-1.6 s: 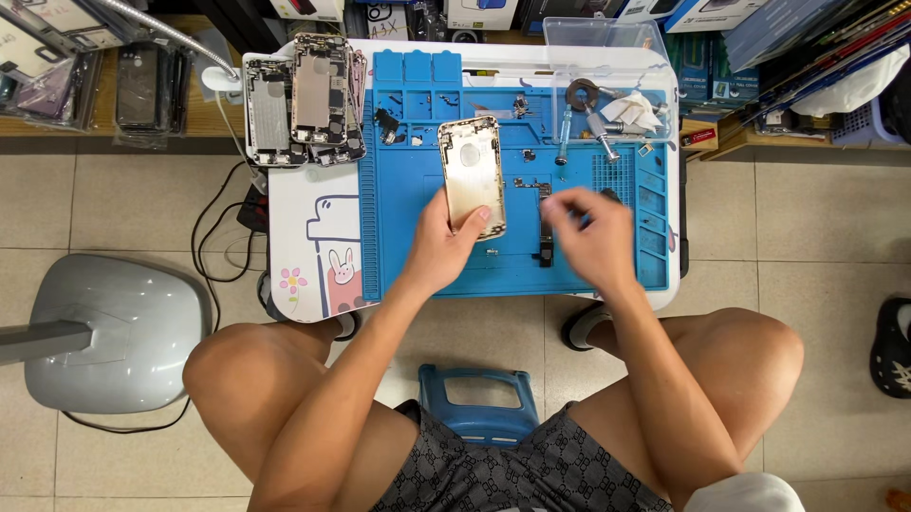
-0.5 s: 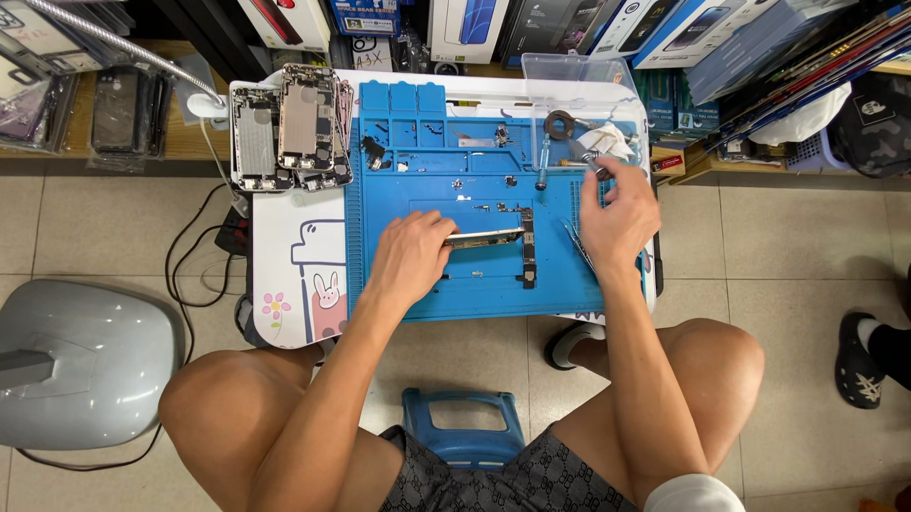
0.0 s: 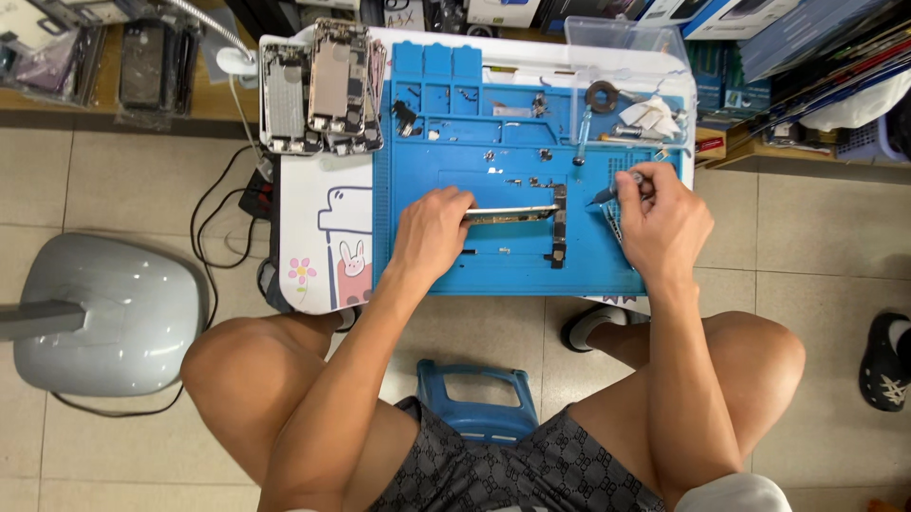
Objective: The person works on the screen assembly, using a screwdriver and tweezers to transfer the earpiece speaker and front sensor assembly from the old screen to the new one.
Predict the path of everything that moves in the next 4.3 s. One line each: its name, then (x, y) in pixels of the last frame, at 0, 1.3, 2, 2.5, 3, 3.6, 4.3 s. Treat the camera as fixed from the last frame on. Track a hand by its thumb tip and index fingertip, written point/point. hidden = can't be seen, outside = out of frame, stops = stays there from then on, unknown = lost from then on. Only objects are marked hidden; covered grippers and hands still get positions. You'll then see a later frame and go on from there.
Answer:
gold phone housing: (504, 215) (482, 212) stops
silver precision screwdriver: (615, 191) (508, 203) (502, 210) (502, 208) (501, 209) (497, 210) hidden
right hand: (620, 175)/(632, 182) (493, 201)/(506, 204) (487, 207)/(500, 208) (486, 207)/(500, 208) (487, 206)/(499, 207) (486, 206)/(495, 207) (490, 201)/(480, 192)

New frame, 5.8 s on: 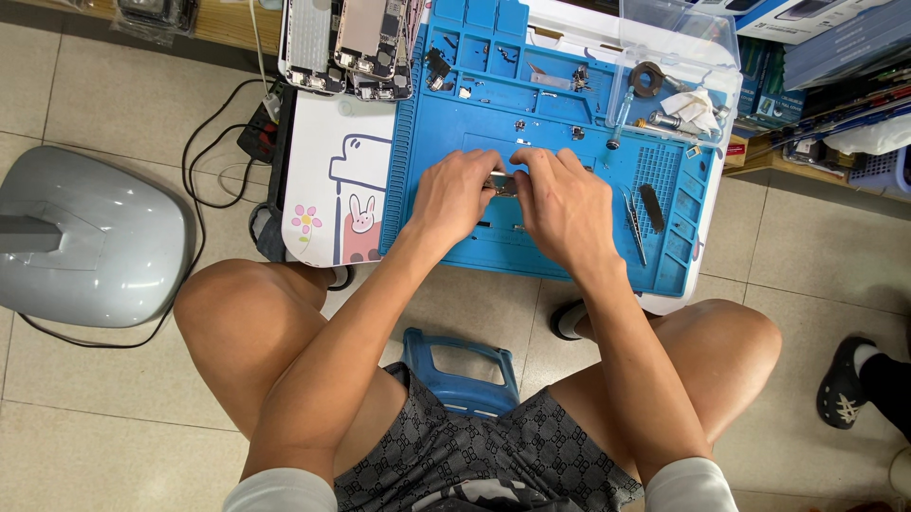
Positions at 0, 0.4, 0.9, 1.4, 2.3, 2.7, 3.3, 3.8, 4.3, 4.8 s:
gold phone housing: (505, 183) (522, 187) (557, 170) (550, 174) (526, 175) (518, 177) (512, 177) stops
silver precision screwdriver: hidden (567, 162) (640, 158) (768, 173) (611, 168) (565, 167) (541, 170) (537, 170) (530, 174) (538, 172)
left hand: (490, 196)/(495, 174) (491, 191)/(497, 172) (527, 183)/(521, 170) (528, 183)/(526, 180) (493, 187)/(487, 182) stops
right hand: (522, 172)/(517, 163) (571, 168)/(560, 162) (676, 163)/(655, 151) (798, 194)/(782, 169) (606, 161)/(600, 168) (553, 159)/(557, 169) (528, 167)/(532, 170) (527, 169)/(530, 170) (515, 172)/(520, 156) (524, 170)/(529, 161)

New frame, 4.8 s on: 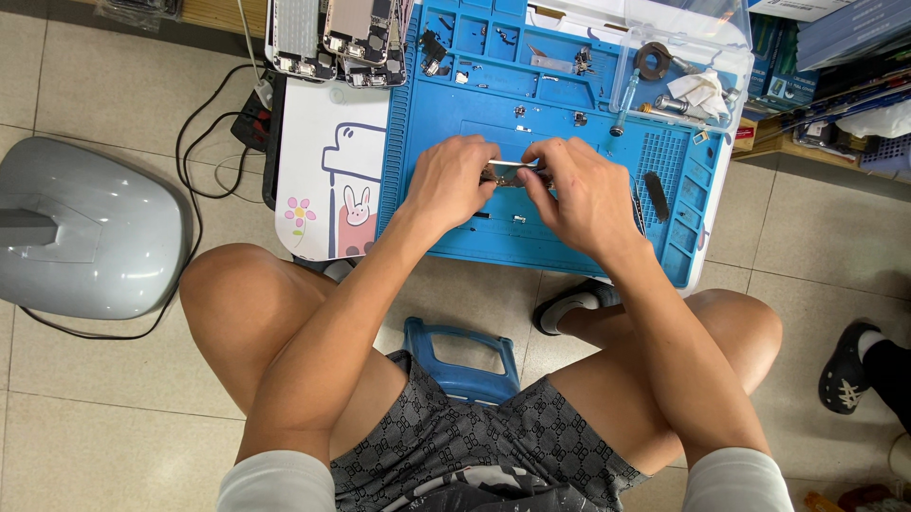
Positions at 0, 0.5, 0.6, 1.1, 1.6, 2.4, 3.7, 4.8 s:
gold phone housing: (508, 172) (510, 172) (510, 173) (509, 173) (507, 173) (511, 173) (533, 172) (531, 174)
silver precision screwdriver: (538, 171) (540, 171) (540, 171) hidden hidden hidden (669, 97) (665, 109)
right hand: (523, 168)/(529, 159) (533, 166)/(536, 163) (533, 165)/(537, 162) (528, 161)/(521, 155) (529, 159)/(527, 153) (542, 160)/(530, 155) (674, 119)/(677, 118) (642, 207)/(649, 203)

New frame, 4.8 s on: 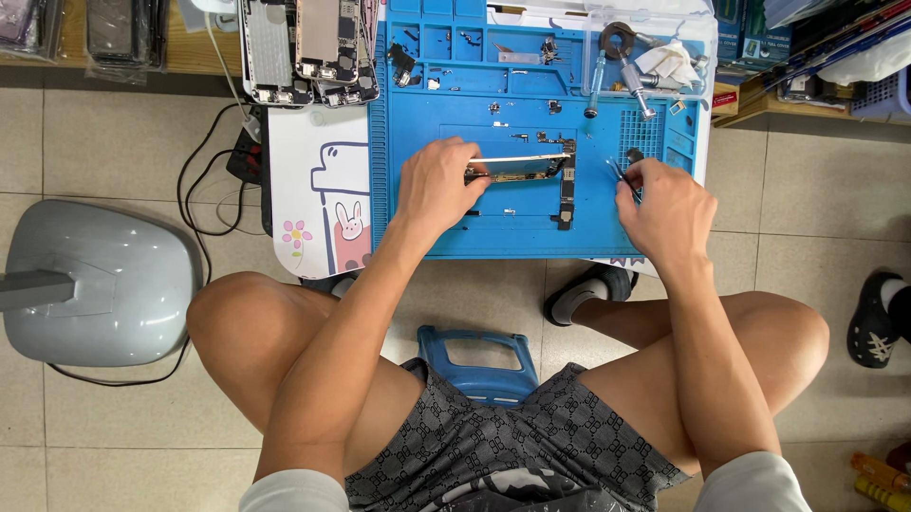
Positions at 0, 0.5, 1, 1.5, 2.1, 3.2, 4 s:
metal tweezers: (623, 179) (573, 228) (552, 198) (534, 193) (535, 193) (537, 193) (521, 211)
right hand: (627, 185)/(633, 180) (565, 206)/(571, 189) (526, 191)/(530, 186) (514, 186)/(517, 184) (516, 185)/(517, 185) (515, 184)/(515, 183) (504, 202)/(502, 203)

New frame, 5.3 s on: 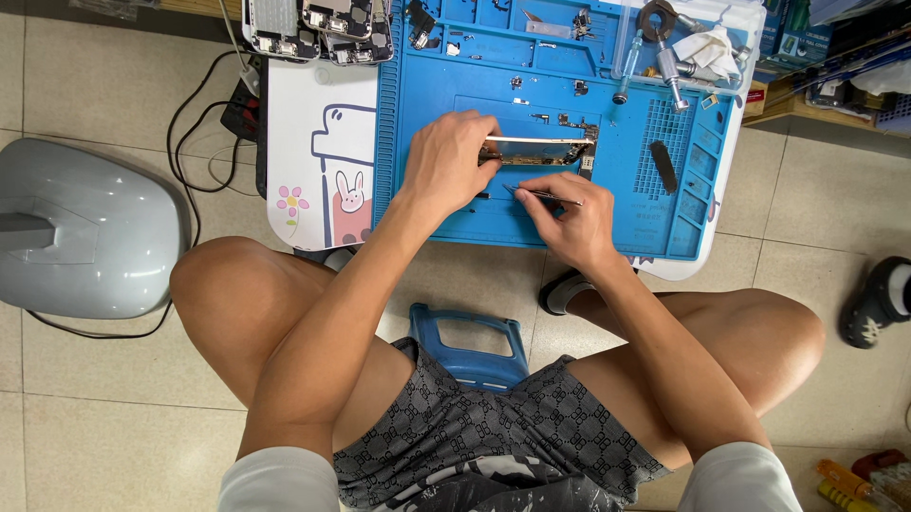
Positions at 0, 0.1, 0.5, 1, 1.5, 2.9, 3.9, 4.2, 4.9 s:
metal tweezers: (544, 195) (544, 195) (546, 197) (547, 198) (546, 197) (626, 67) (627, 68) (632, 126) (545, 176)
right hand: (521, 187)/(516, 185) (522, 187)/(517, 185) (522, 189)/(517, 187) (523, 189)/(518, 188) (521, 189)/(517, 188) (593, 53)/(596, 55) (597, 57)/(600, 60) (576, 101)/(580, 98) (530, 170)/(524, 166)

